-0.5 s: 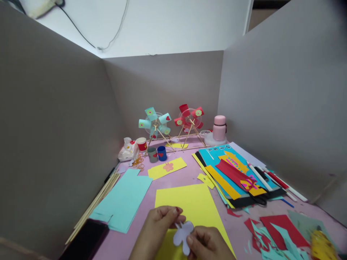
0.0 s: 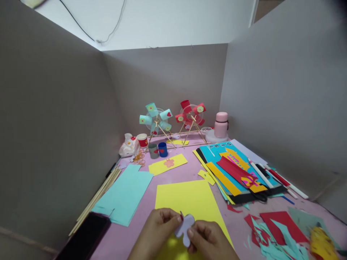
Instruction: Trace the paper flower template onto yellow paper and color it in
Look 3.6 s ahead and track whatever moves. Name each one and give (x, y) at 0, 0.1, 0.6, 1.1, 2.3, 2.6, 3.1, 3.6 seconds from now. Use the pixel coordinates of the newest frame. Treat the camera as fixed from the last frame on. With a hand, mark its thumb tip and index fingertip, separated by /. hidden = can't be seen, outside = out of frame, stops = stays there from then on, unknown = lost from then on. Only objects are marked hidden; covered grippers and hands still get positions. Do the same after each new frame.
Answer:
left hand: (186, 217)/(180, 230) (185, 215)/(180, 229) (181, 210)/(180, 211) (186, 218)/(182, 209) (185, 213)/(181, 199) (175, 204)/(173, 195) stops

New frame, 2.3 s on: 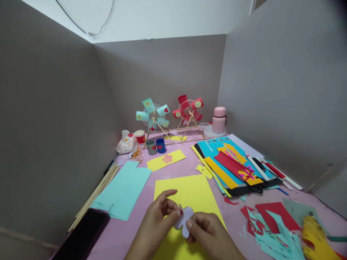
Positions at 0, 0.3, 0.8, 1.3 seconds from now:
left hand: (182, 207)/(178, 193) (172, 198)/(170, 190) stops

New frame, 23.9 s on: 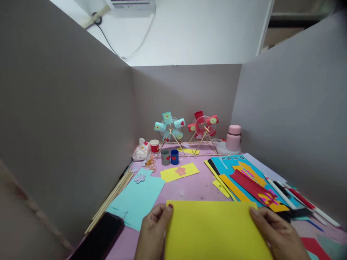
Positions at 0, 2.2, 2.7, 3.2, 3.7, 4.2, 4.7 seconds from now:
large yellow paper sheet: (216, 231) outside outside outside outside outside outside
left hand: (175, 205)/(175, 216) outside unknown

